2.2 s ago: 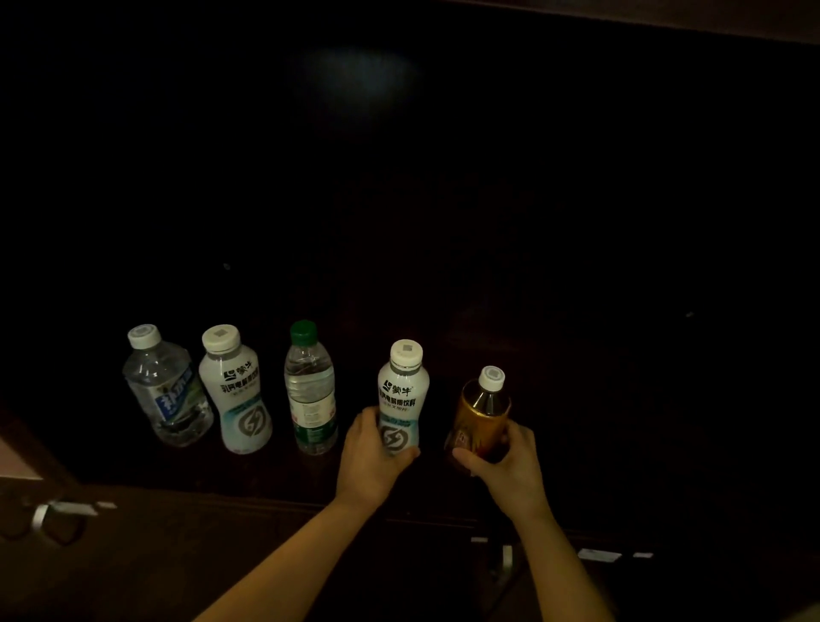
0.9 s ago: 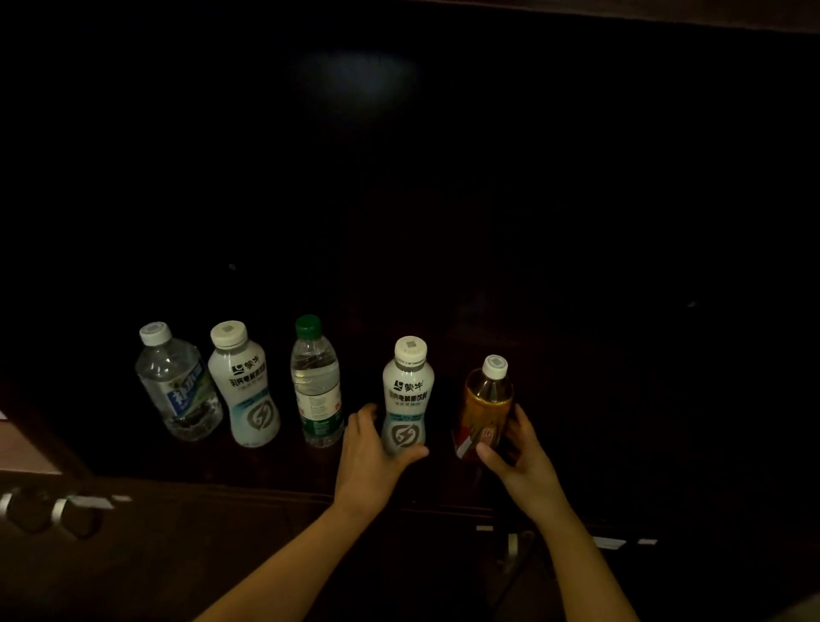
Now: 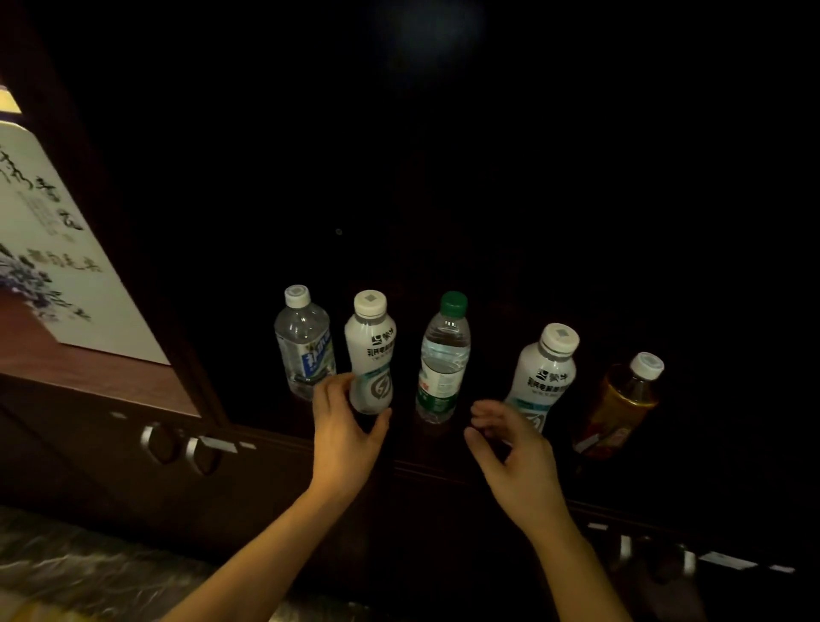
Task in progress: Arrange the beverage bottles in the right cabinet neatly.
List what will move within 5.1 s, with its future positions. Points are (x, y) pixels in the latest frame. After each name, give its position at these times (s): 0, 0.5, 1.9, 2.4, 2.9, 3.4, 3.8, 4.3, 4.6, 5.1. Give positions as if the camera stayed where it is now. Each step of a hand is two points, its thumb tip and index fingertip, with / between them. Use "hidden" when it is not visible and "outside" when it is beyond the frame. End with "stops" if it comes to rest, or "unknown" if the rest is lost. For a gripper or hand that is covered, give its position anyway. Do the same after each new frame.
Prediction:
clear bottle with blue label: (305, 345) (305, 345) (305, 345) (305, 345) (305, 345) (305, 345) (310, 344) (310, 344) (314, 345) (336, 350)
left hand: (386, 414)/(353, 378) (390, 397)/(359, 367) (383, 397)/(375, 355) (382, 400)/(377, 357) (376, 403)/(353, 362) (314, 398)/(269, 359) (329, 375)/(289, 342) (314, 375)/(291, 340) (306, 373)/(296, 336) (327, 376)/(321, 338)
right hand: (466, 432)/(473, 404) (431, 414)/(450, 358) (430, 403)/(454, 367) (440, 403)/(454, 363) (432, 409)/(463, 361) (378, 425)/(399, 386) (352, 388)/(398, 339) (370, 376)/(396, 347) stops

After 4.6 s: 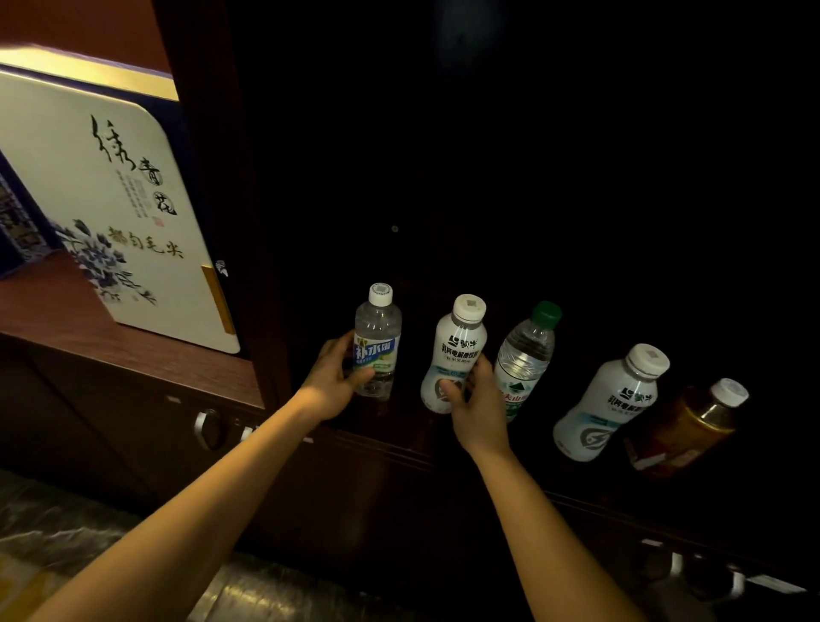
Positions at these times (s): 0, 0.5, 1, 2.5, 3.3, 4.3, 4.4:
clear bottle with blue label: (377, 342) (400, 350) (407, 351) (404, 349) stops
white bottle with teal label: (611, 403) (611, 403) (611, 403) (611, 403) (597, 397) (538, 379) (538, 379)
left hand: (369, 370)/(357, 333) (390, 375)/(383, 336) (398, 376)/(390, 337) (396, 374)/(387, 337) (394, 375)/(387, 342) stops
right hand: (441, 381)/(459, 351) (442, 382)/(459, 351) (442, 397)/(459, 370) (512, 438)/(522, 422) (586, 423)/(614, 392) (568, 434)/(580, 416) (607, 453)/(602, 444)

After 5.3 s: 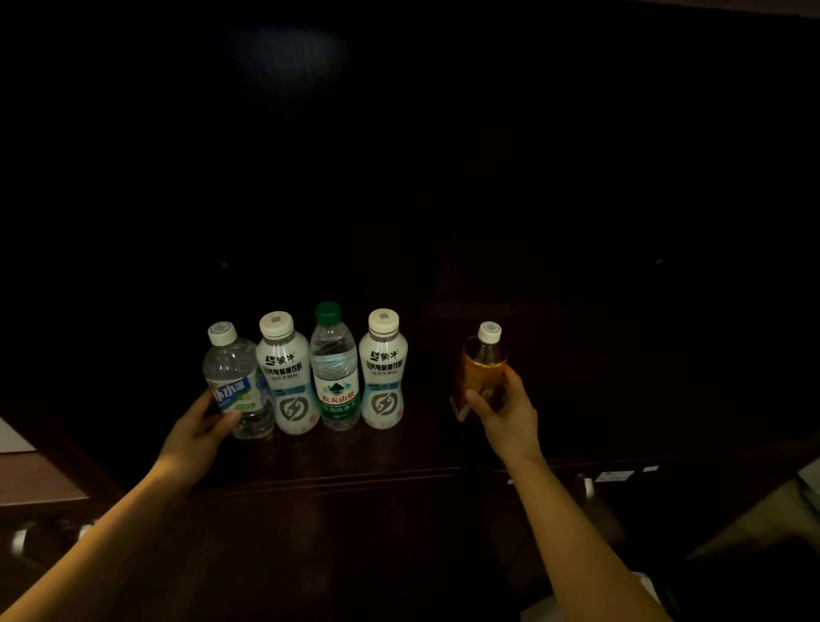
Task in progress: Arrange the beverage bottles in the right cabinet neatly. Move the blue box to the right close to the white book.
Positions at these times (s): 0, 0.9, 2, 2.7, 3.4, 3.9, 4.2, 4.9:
clear bottle with blue label: (237, 382) (235, 383) (156, 407) (156, 407) hidden hidden hidden hidden
amber tea bottle: (480, 373) (427, 378) outside hidden hidden hidden hidden hidden
left hand: (238, 416)/(229, 387) (227, 429)/(211, 400) outside unknown
right hand: (467, 393)/(495, 363) (431, 417)/(449, 389) outside unknown

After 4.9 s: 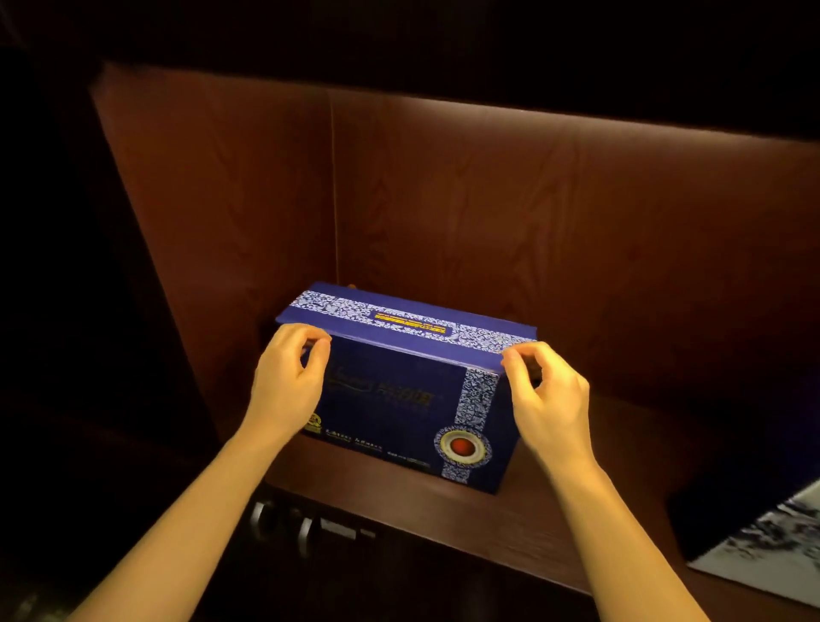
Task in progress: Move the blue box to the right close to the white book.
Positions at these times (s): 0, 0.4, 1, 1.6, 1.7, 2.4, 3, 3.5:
blue gift box: (404, 389) (401, 384) (395, 382) (444, 403) (458, 408) (531, 438) (538, 440) (549, 439)
left hand: (321, 340)/(329, 338) (310, 311)/(287, 293) (309, 311)/(307, 318) (356, 332)/(353, 340) (368, 338)/(365, 348) (451, 364)/(438, 370) (480, 373)/(456, 378) (498, 373)/(469, 378)
right hand: (509, 352)/(505, 359) (515, 348)/(549, 331) (508, 352)/(517, 350) (575, 379)/(580, 375) (593, 386)/(596, 381) (710, 423)/(703, 410) outside outside

